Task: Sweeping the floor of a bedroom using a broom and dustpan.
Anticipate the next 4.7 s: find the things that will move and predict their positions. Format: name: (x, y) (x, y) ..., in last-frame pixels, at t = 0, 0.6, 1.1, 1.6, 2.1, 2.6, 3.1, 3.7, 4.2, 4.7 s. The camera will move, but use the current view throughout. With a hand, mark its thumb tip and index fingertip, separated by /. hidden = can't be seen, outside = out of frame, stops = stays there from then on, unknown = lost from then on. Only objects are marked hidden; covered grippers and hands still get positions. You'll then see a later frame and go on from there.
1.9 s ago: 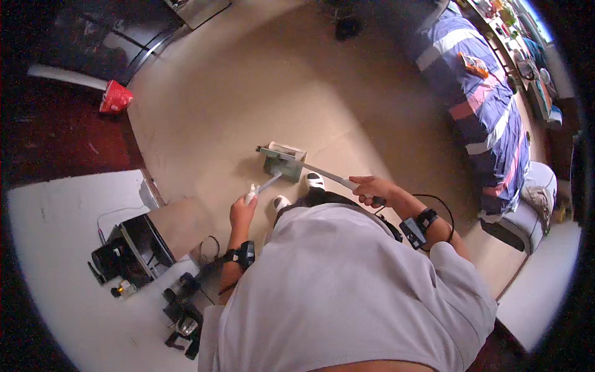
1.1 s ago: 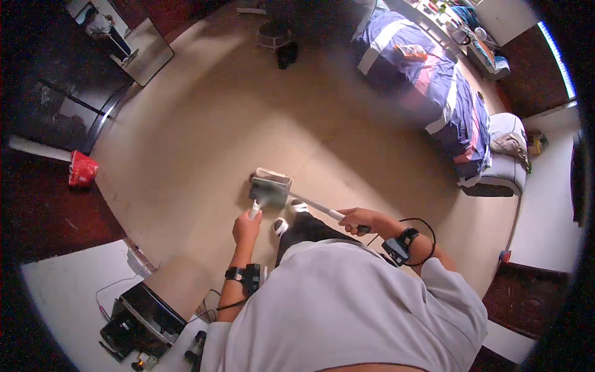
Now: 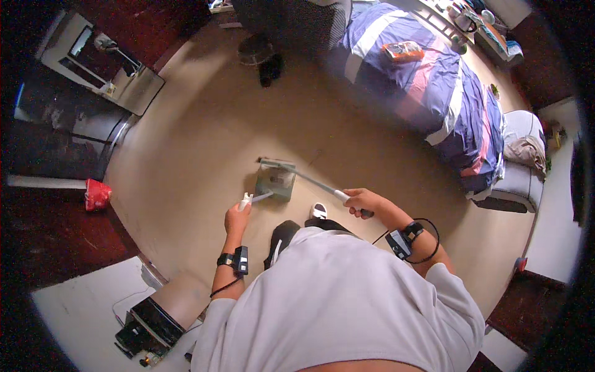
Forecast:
long-handled broom: (316, 182) (321, 186) (342, 159) (309, 178) (334, 153) (328, 185) (341, 202) (335, 179) (346, 192) (392, 186)
green long-handled dustpan: (273, 186) (282, 178) (277, 171) (263, 151) (266, 157) (271, 176) (290, 199) (300, 191) (291, 185) (291, 185)
left hand: (250, 204)/(244, 206) (266, 187)/(260, 186) (277, 182)/(269, 182) (271, 165)/(261, 163) (263, 174)/(256, 172) (264, 190)/(259, 189) (274, 217)/(268, 214) (274, 210)/(269, 209) (261, 212)/(256, 213) (254, 221)/(251, 222)
right hand: (346, 205)/(341, 195) (352, 213)/(345, 208) (353, 192)/(353, 194) (355, 225)/(347, 214) (350, 196)/(345, 182) (367, 220)/(360, 211) (364, 237)/(359, 229) (356, 214)/(351, 203) (386, 237)/(381, 227) (385, 241)/(387, 235)

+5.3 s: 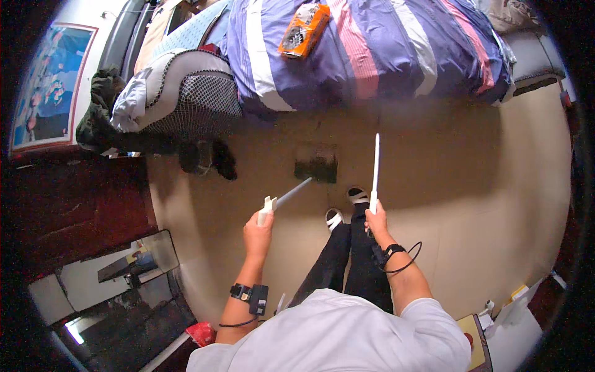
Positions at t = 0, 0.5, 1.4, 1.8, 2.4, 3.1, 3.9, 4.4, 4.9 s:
long-handled broom: (377, 163) (347, 156) (347, 185) (354, 167) (344, 185) (323, 196) (355, 186) (409, 150) (404, 182)
green long-handled dustpan: (314, 167) (316, 159) (296, 165) (300, 172) (294, 172) (276, 183) (308, 173) (340, 176) (352, 175)
left hand: (271, 213)/(267, 212) (279, 197)/(275, 196) (280, 173)/(274, 175) (284, 183)/(278, 184) (277, 189)/(270, 192) (266, 199)/(260, 199) (291, 186)/(284, 187) (323, 191)/(314, 191) (335, 194)/(326, 194)
right hand: (368, 211)/(371, 204) (349, 206)/(356, 190) (375, 231)/(371, 217) (359, 204)/(362, 187) (375, 227)/(371, 214) (368, 228)/(362, 216) (390, 211)/(382, 201) (418, 177)/(415, 173) (441, 199)/(429, 192)

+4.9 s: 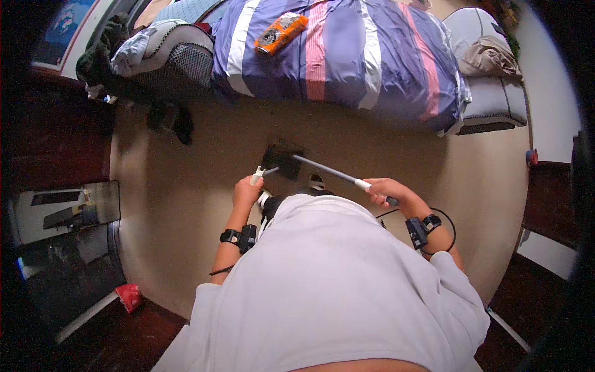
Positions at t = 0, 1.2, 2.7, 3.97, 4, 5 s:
long-handled broom: (328, 170) (319, 188) (292, 178) (311, 222) (311, 223) (312, 256)
green long-handled dustpan: (281, 163) (267, 190) (265, 232) (285, 238) (285, 238) (292, 281)
left hand: (261, 179)/(256, 179) (258, 211)/(255, 211) (267, 252)/(264, 252) (293, 263)/(291, 266) (292, 264)/(290, 266) (304, 302)/(304, 303)
right hand: (369, 190)/(361, 182) (366, 208)/(357, 195) (324, 193)/(321, 190) (346, 208)/(336, 206) (345, 209)/(335, 208) (342, 241)/(329, 236)

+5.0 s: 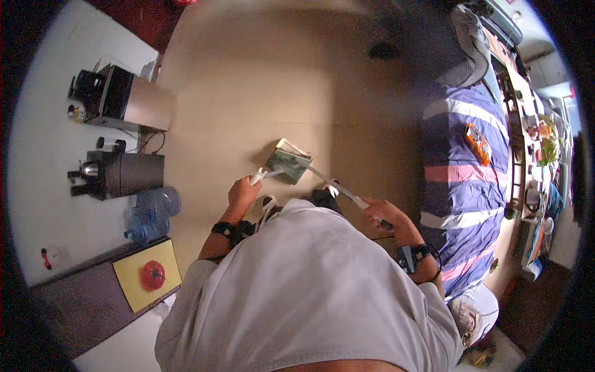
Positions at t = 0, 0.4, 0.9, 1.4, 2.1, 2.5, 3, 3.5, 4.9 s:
long-handled broom: (334, 184) (318, 146) (258, 206) (260, 166) (241, 167) (244, 154) (224, 143) (216, 161) (152, 151)
green long-handled dustpan: (287, 164) (247, 178) (225, 189) (198, 198) (198, 194) (201, 184) (195, 183) (178, 179) (144, 190)
left hand: (261, 181)/(254, 181) (228, 197)/(224, 196) (215, 200)/(211, 200) (193, 213)/(190, 213) (189, 210)/(186, 211) (192, 205)/(188, 206) (186, 200)/(181, 201) (171, 194)/(170, 197) (145, 203)/(146, 205)
right hand: (365, 213)/(359, 200) (327, 177)/(328, 176) (291, 232)/(291, 228) (275, 192)/(276, 190) (275, 189)/(281, 172) (266, 170)/(268, 167) (253, 143)/(258, 136) (232, 168)/(239, 174) (162, 154)/(170, 148)

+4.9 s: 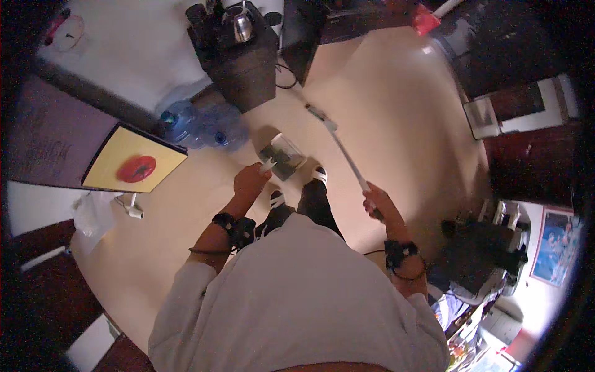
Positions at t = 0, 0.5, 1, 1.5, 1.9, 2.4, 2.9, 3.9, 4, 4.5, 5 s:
long-handled broom: (347, 156) (334, 153) (328, 131) (300, 130) (331, 171) (330, 155) (309, 203) (337, 199) (320, 205) (262, 239) (271, 259)
green long-handled dustpan: (282, 157) (285, 144) (279, 148) (265, 160) (260, 162) (257, 162) (265, 168) (257, 196) (250, 201) (230, 205) (225, 205)
left hand: (270, 173)/(260, 167) (272, 167)/(262, 167) (265, 175)/(255, 176) (252, 187)/(245, 189) (243, 181)/(234, 183) (235, 178)/(227, 176) (242, 180)/(233, 175) (226, 209)/(219, 202) (221, 214)/(212, 206) (215, 217)/(208, 206) (212, 225)/(206, 216)
right hand: (365, 192)/(364, 186) (360, 191)/(359, 186) (370, 161)/(365, 149) (338, 157)/(334, 147) (374, 197)/(372, 184) (337, 193)/(340, 181) (334, 238)/(331, 221) (341, 232)/(342, 218) (328, 241)/(328, 228) (298, 284)/(298, 266) (316, 312)/(318, 294)

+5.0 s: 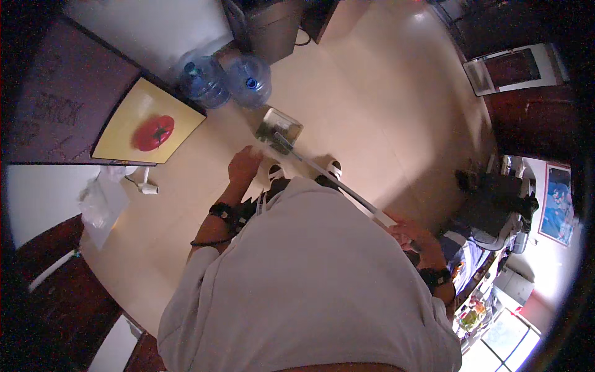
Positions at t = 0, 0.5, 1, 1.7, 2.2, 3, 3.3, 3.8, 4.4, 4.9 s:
long-handled broom: (335, 180) (365, 178) (355, 131) (310, 161) (367, 135) (362, 165) (358, 172) (358, 182) (381, 212) (371, 195)
green long-handled dustpan: (276, 133) (279, 137) (265, 146) (260, 137) (287, 132) (307, 139) (314, 143) (318, 149) (347, 177) (339, 168)
left hand: (263, 156)/(253, 150) (258, 164)/(249, 155) (241, 165)/(233, 162) (236, 158)/(228, 155) (255, 146)/(250, 139) (281, 151)/(276, 141) (285, 152)/(280, 142) (286, 155)/(283, 144) (324, 179)/(317, 173) (315, 171)/(308, 161)
right hand: (391, 227)/(385, 212) (405, 237)/(403, 222) (368, 164)/(368, 157) (344, 193)/(340, 180) (359, 169)/(361, 162) (363, 206)/(368, 194) (352, 207)/(354, 195) (369, 224)/(372, 213) (376, 238)/(375, 234) (382, 241)/(384, 226)

